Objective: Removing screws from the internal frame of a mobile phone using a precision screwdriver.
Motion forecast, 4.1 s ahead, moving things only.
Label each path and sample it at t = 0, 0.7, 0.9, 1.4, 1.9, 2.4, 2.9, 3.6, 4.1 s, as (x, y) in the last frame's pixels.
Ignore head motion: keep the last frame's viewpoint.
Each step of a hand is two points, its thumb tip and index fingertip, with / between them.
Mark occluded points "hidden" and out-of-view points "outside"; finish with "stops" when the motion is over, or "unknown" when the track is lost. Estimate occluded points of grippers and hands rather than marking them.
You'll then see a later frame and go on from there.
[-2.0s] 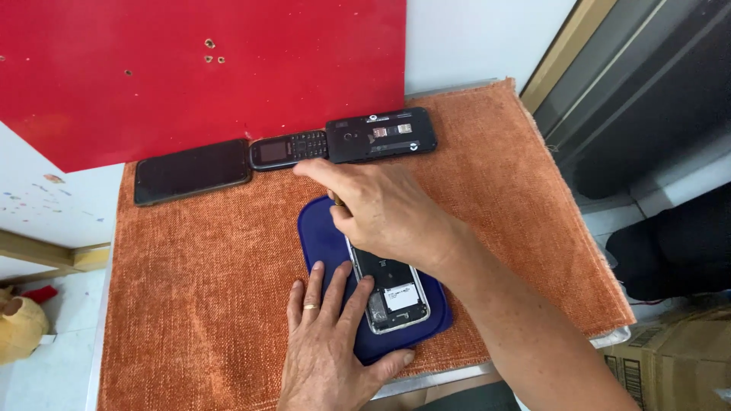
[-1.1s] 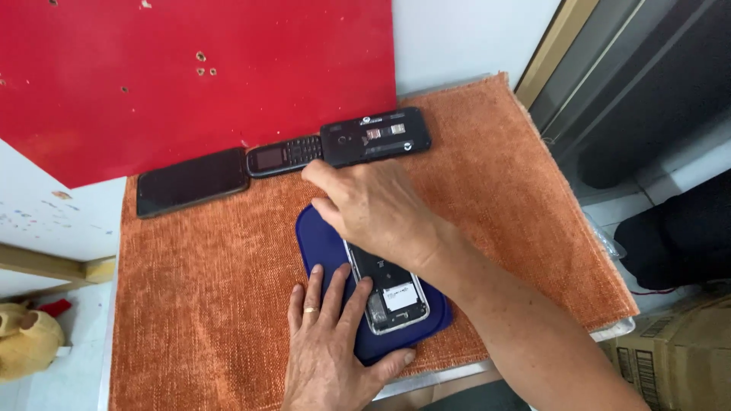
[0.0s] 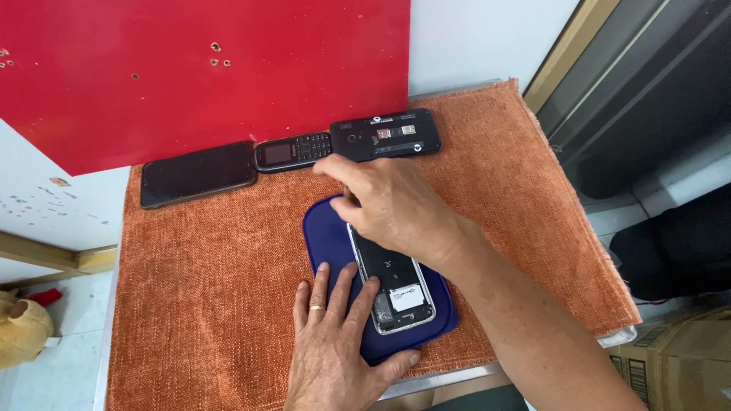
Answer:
right hand: (338, 196)/(317, 169) (338, 194)/(315, 172) (336, 204)/(301, 182) (334, 194)/(320, 166) (329, 211)/(304, 168) (338, 211)/(293, 179) (322, 201)/(317, 173) (320, 208)/(311, 167) (315, 255)/(324, 155)

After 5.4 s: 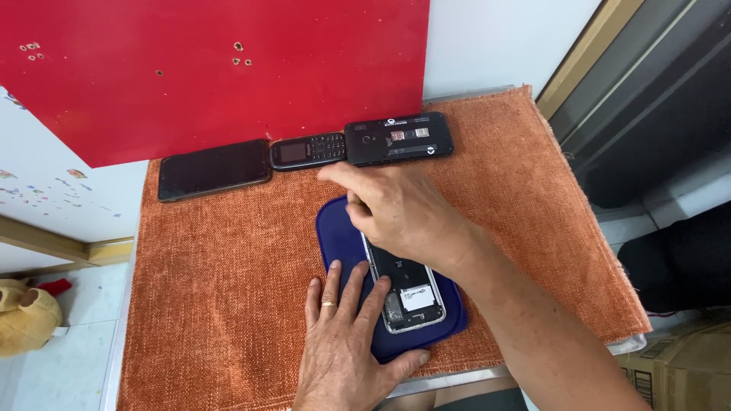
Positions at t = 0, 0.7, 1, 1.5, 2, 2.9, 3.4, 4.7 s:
left hand: (427, 355)/(387, 278) (427, 355)/(387, 278) (426, 354)/(387, 278) (427, 353)/(387, 277) (429, 362)/(392, 273) (427, 360)/(384, 273) (434, 353)/(376, 264) (435, 355)/(399, 279)
right hand: (352, 200)/(318, 177) (347, 218)/(331, 147) (348, 199)/(336, 170) (353, 191)/(343, 168) (356, 207)/(316, 177) (360, 203)/(326, 175) (357, 196)/(338, 171) (358, 207)/(319, 177)

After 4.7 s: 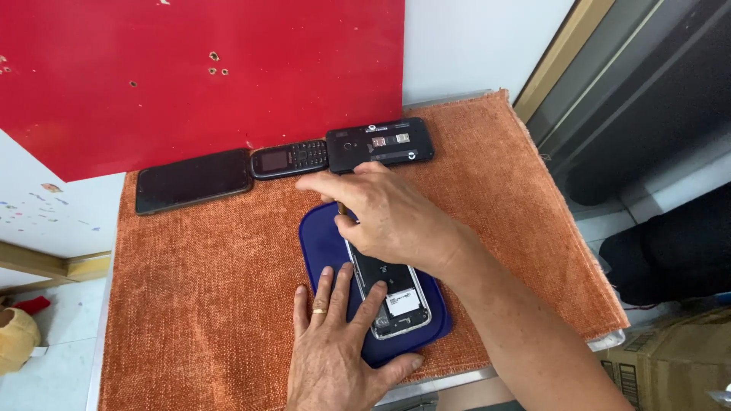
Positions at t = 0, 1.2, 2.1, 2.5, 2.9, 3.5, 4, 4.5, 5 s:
right hand: (338, 215)/(297, 186) (332, 202)/(314, 182) (344, 216)/(300, 181) (331, 215)/(295, 180) (326, 213)/(297, 177) (334, 209)/(292, 185) (342, 203)/(306, 176) (331, 202)/(321, 183) (336, 209)/(299, 183)

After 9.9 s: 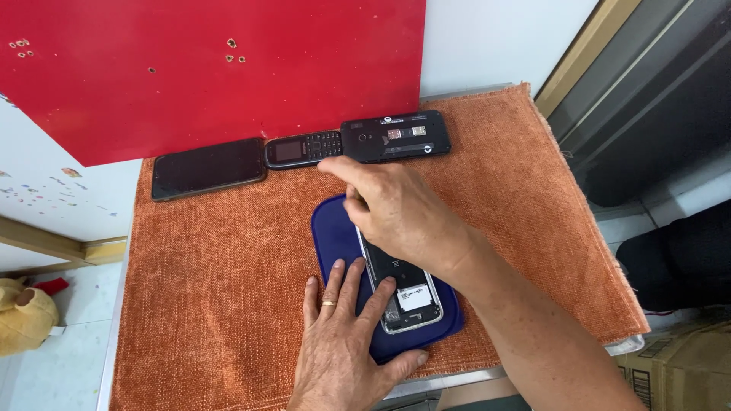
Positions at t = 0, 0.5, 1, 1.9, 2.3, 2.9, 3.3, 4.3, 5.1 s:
right hand: (350, 197)/(319, 164) (354, 208)/(309, 178) (348, 203)/(310, 172) (351, 199)/(312, 172) (352, 196)/(316, 168) (353, 199)/(322, 168) (354, 198)/(318, 173) (342, 197)/(348, 173) (346, 198)/(320, 173)

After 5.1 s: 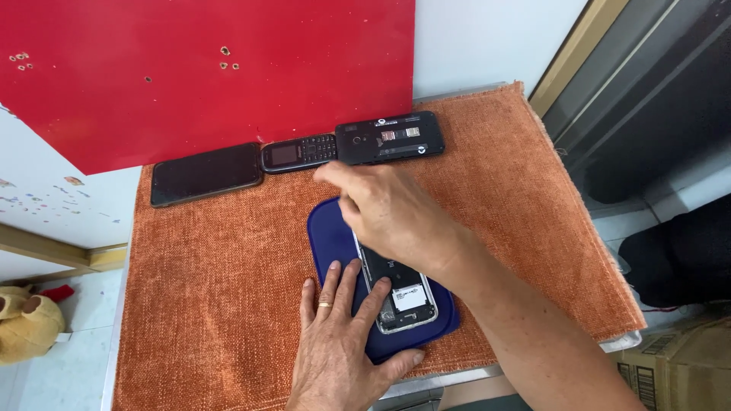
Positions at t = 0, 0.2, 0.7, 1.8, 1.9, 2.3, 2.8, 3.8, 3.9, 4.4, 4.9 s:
right hand: (338, 200)/(312, 176) (330, 201)/(327, 173) (348, 195)/(312, 173) (348, 196)/(313, 176) (348, 201)/(311, 174) (343, 203)/(313, 169) (352, 201)/(312, 181) (356, 195)/(327, 181) (351, 195)/(324, 180) (353, 191)/(328, 177) (334, 202)/(319, 174)

